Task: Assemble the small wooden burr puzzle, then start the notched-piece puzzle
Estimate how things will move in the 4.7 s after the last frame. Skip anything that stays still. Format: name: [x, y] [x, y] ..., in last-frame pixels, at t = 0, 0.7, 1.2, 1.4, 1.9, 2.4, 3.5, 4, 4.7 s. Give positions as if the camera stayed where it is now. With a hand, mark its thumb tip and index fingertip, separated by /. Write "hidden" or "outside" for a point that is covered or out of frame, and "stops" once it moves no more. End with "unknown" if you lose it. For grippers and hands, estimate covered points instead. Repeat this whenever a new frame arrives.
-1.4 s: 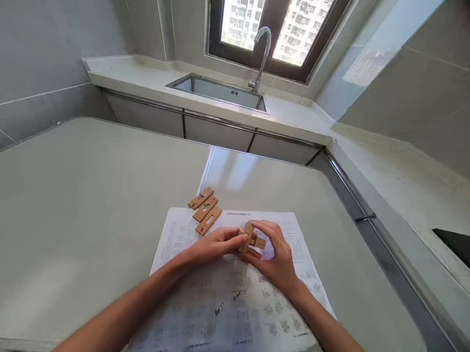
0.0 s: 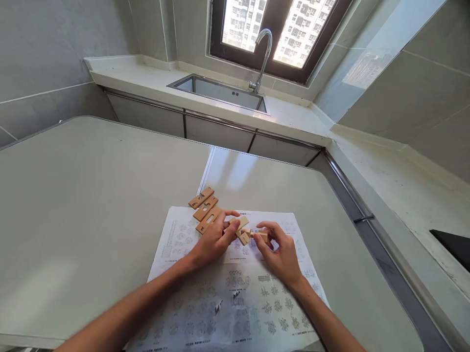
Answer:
small wooden burr puzzle: [245, 233] [244, 241] [245, 239] [246, 242] [245, 242] [245, 239] [263, 223] [282, 213] [282, 215]
left hand: [241, 220]/[241, 219] [246, 227]/[244, 231] [254, 259]/[253, 230] [255, 261]/[256, 230] [257, 258]/[255, 230] [254, 259]/[255, 228] [245, 244]/[250, 214] [244, 242]/[251, 224] [242, 243]/[251, 232]
right hand: [255, 235]/[256, 230] [251, 246]/[252, 239] [254, 243]/[255, 237] [253, 248]/[250, 241] [255, 246]/[250, 239] [254, 239]/[248, 235] [276, 217]/[269, 229] [291, 212]/[290, 214] [286, 219]/[285, 215]

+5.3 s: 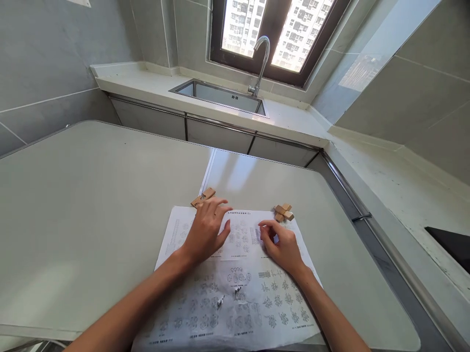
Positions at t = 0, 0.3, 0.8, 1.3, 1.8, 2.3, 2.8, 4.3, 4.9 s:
flat wooden piece with notched slot: [204, 197] [207, 194] [209, 194] [218, 202] [226, 208] [234, 217] [234, 220] [231, 211] [247, 217]
flat wooden piece with open side notch: [211, 204] [213, 202] [214, 203] [222, 210] [228, 218] [233, 227] [235, 231] stops
flat wooden piece with straight slot: [215, 213] [216, 211] [216, 213] [222, 219] [228, 228] [232, 238] [235, 241] [237, 245] [261, 217]
left hand: [227, 220]/[234, 211] [217, 213]/[213, 197] [218, 215]/[214, 197] [225, 220]/[225, 200] [232, 231]/[234, 206] [237, 242]/[243, 216] [230, 224]/[233, 217] [225, 214]/[225, 219] [239, 222]/[239, 227]
right hand: [262, 230]/[258, 229] [262, 230]/[258, 229] [262, 230]/[257, 230] [262, 231]/[257, 231] [262, 231]/[257, 231] [261, 231]/[257, 230] [253, 239]/[249, 232] [243, 248]/[245, 252] [263, 221]/[254, 224]

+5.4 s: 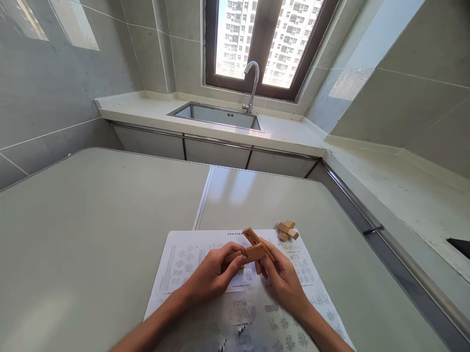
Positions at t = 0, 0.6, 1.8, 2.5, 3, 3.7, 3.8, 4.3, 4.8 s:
right hand: [263, 253]/[250, 238] [263, 253]/[254, 232] [261, 259]/[259, 233] [257, 263]/[256, 235] stops

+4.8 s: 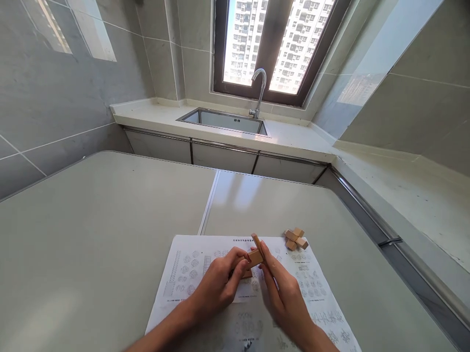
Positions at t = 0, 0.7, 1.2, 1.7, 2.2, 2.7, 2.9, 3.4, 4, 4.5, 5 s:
flat wooden piece with notched slot: [255, 258] [262, 255] [261, 253] [260, 252] [267, 258] [262, 251] [249, 238] [245, 234] [232, 226] [229, 226] [245, 239]
flat wooden piece with open side notch: [246, 275] [246, 275] [246, 275] [246, 275] [246, 275] [246, 275] [246, 275] [246, 275] [235, 281] [232, 282] [251, 281]
flat wooden piece with straight slot: [261, 251] [254, 254] [253, 253] [253, 253] [257, 254] [250, 252] [242, 244] [240, 241] [229, 234] [226, 235] [241, 248]
left hand: [250, 262]/[250, 271] [255, 264]/[253, 275] [255, 264]/[256, 273] [255, 263]/[257, 270] [249, 255]/[256, 251] [253, 258]/[259, 255] [244, 246]/[247, 244] [241, 244]/[244, 241] [229, 238]/[235, 242] [226, 239]/[231, 243] [241, 252]/[247, 252]
right hand: [266, 269]/[261, 242] [260, 276]/[255, 248] [260, 275]/[255, 248] [260, 272]/[253, 246] [267, 264]/[254, 258] [260, 268]/[249, 253] [256, 270]/[256, 253] [244, 287]/[244, 256] [234, 293]/[231, 253] [224, 286]/[224, 255] [257, 289]/[254, 280]

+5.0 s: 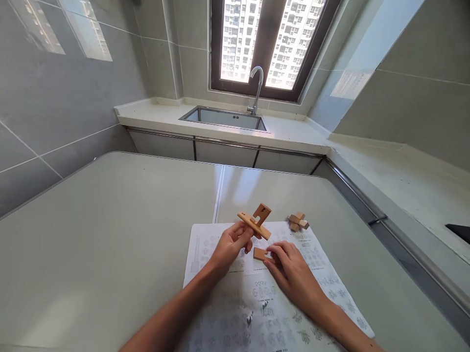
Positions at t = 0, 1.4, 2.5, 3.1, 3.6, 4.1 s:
flat wooden piece with notched slot: [257, 218] [295, 274] [282, 259] [271, 261] [277, 261] [316, 245]
flat wooden piece with open side notch: [262, 254] [291, 245] [276, 246] [261, 259] [276, 253] [319, 243]
flat wooden piece with straight slot: [254, 226] [282, 268] [268, 269] [265, 267] [271, 253] [315, 242]
left hand: [255, 228]/[259, 229] [285, 258]/[285, 262] [269, 242]/[267, 250] [267, 239]/[275, 244] [259, 226]/[273, 229] [228, 239]/[230, 234]
right hand: [268, 260]/[265, 253] [294, 237]/[290, 251] [287, 239]/[278, 251] [274, 254]/[268, 267] [284, 260]/[283, 281] [316, 247]/[316, 250]

